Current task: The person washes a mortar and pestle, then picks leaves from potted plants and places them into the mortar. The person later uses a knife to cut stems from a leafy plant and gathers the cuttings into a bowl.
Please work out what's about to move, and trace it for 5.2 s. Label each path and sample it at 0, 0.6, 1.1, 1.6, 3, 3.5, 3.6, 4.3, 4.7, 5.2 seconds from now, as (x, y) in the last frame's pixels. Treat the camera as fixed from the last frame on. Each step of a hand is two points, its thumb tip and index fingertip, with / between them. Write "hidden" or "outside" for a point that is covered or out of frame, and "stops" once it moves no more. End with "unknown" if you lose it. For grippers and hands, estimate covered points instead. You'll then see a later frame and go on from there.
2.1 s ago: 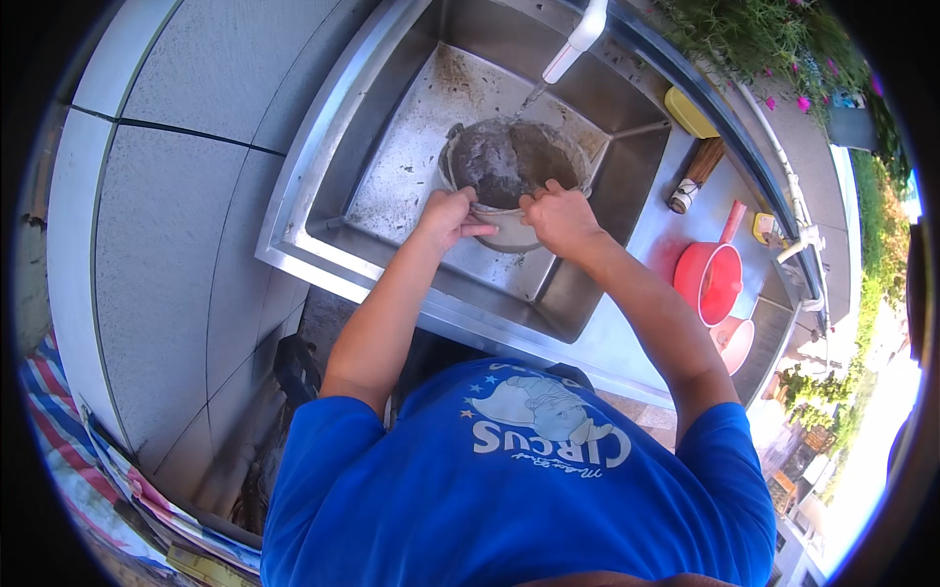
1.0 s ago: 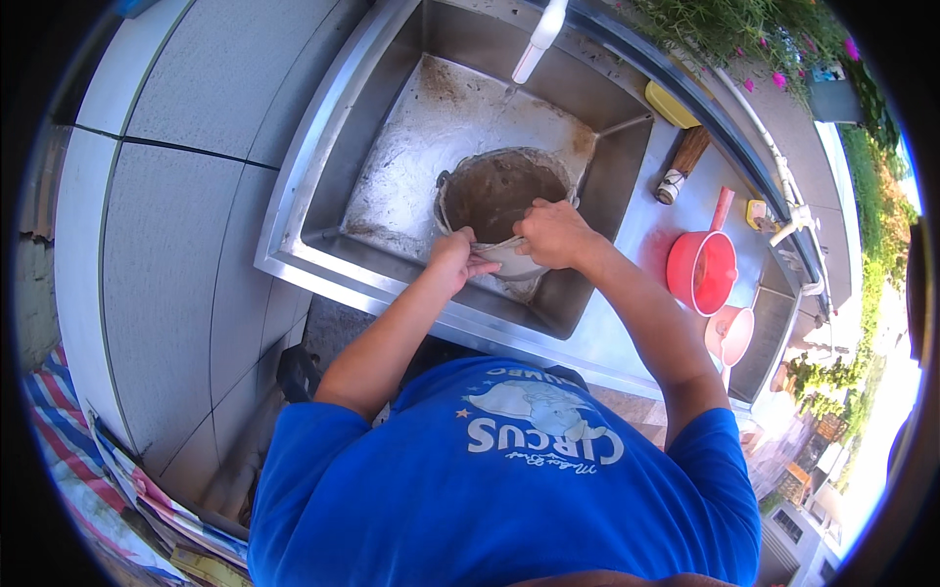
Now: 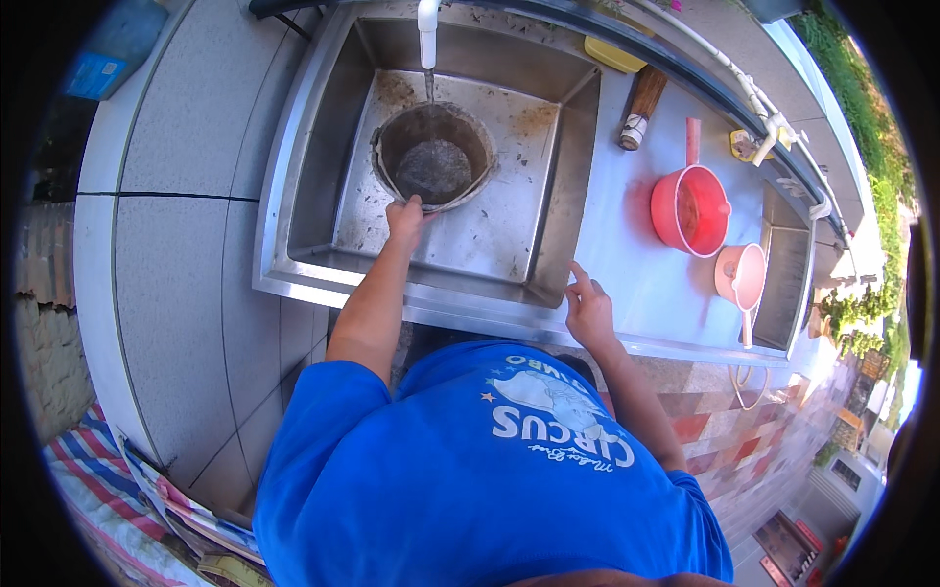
left hand: (420, 198)/(421, 199) (420, 207)/(422, 205) (404, 198)/(392, 207) (162, 114)/(136, 109) (136, 129)/(113, 149) (130, 127)/(108, 144) stops
right hand: (567, 294)/(570, 282) (564, 318)/(569, 307) (551, 305)/(559, 302) (542, 288)/(543, 277) (517, 254)/(522, 248) (551, 274)/(553, 272) (555, 273)/(555, 270) (550, 269)/(555, 269) stops

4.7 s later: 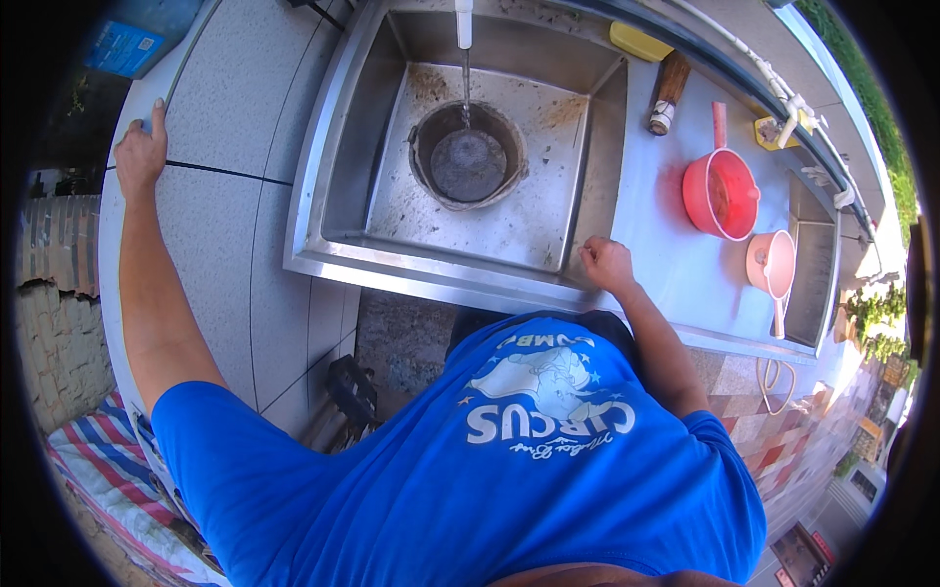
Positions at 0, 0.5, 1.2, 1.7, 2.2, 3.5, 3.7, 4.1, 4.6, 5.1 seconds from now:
right hand: (582, 251)/(588, 253) (581, 251)/(589, 254) (581, 251)/(588, 252) (583, 251)/(588, 253) (580, 254)/(588, 254) (583, 256)/(587, 249) (582, 256)/(587, 249) (583, 255)/(588, 249) (582, 255)/(587, 248) (586, 199)/(587, 192)

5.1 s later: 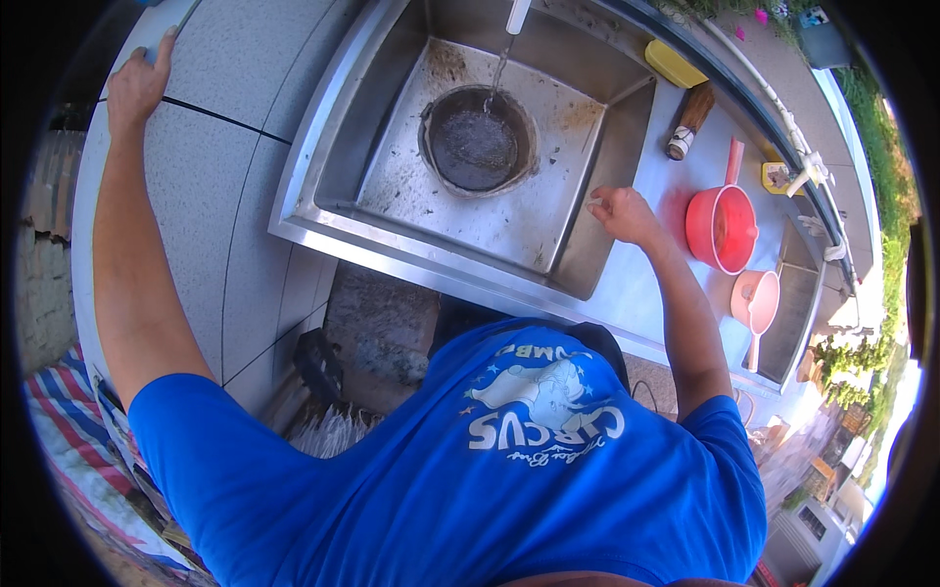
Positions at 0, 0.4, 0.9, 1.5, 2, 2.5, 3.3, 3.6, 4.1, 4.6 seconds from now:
right hand: (594, 208)/(595, 201) (614, 58)/(617, 51) outside outside outside outside outside stops

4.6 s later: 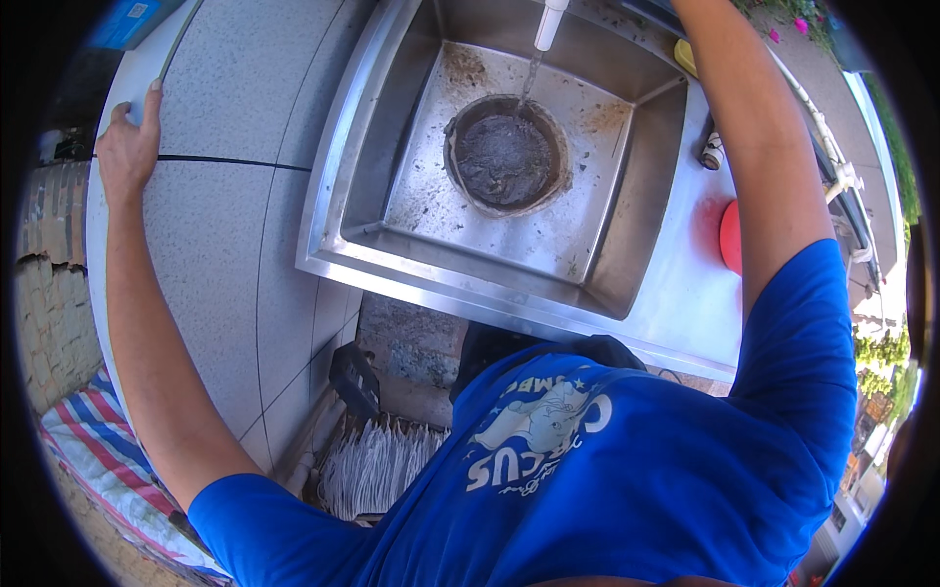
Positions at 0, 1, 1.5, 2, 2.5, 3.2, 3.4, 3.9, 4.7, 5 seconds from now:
dirty gray bucket with wire handle: (507, 154) (507, 154) (507, 154) (507, 154) (507, 154) (507, 156) (507, 157) (505, 154) (635, 215) (713, 269)
left hand: (158, 87)/(120, 109) (157, 90)/(120, 109) (156, 88)/(119, 106) (160, 88)/(125, 107) (163, 93)/(124, 111) (162, 94)/(129, 107) (162, 90)/(130, 104) (165, 86)/(133, 100) stops
right hand: outside outside outside outside (538, 124)/(555, 133) (509, 222)/(513, 220) (508, 224)/(512, 222) (502, 157)/(517, 164) (737, 169)/(728, 239) (817, 253)/(785, 299)

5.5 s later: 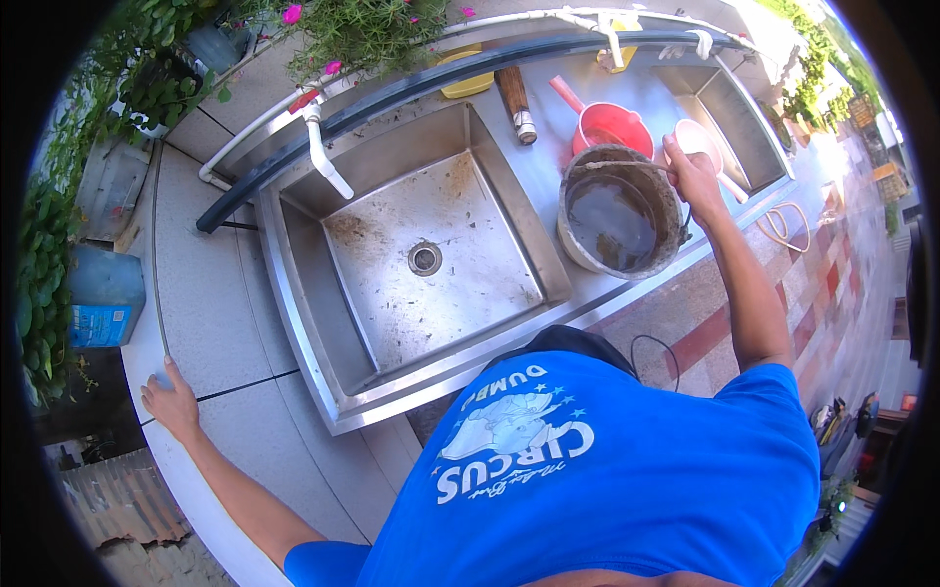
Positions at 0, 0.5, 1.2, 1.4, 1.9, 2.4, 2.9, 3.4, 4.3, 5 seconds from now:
dirty gray bucket with wire handle: (620, 211) (620, 217) (617, 225) (545, 242) stops
left hand: (168, 360)/(150, 378) (172, 361)/(159, 381) (186, 341)/(154, 330) (196, 323)/(172, 298) (213, 331)/(198, 302) stops
right hand: (663, 138)/(671, 180) (658, 174)/(684, 202) (588, 218)/(604, 206) (400, 102)/(417, 91) (155, 57)/(153, 56) (185, 3)/(184, 0) (164, 15)/(166, 10) (163, 23)/(172, 13) (168, 19)/(174, 14) (177, 14)/(185, 10)

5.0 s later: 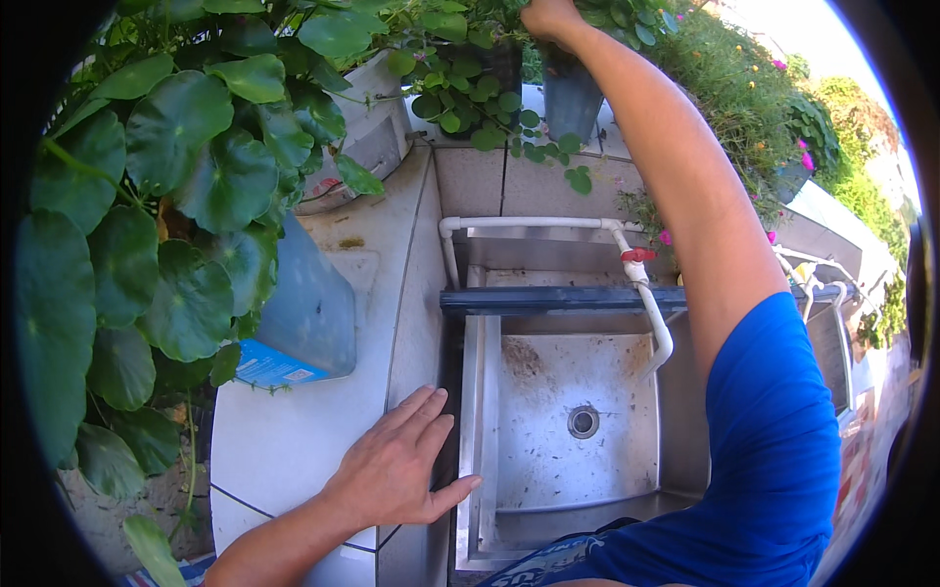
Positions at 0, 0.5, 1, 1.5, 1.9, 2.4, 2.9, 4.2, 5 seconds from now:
right hand: (525, 15)/(530, 19) (539, 2)/(547, 8) outside/(518, 4) (493, 2)/(489, 11) outside outside outside/(494, 5) outside/(451, 8) (466, 7)/outside

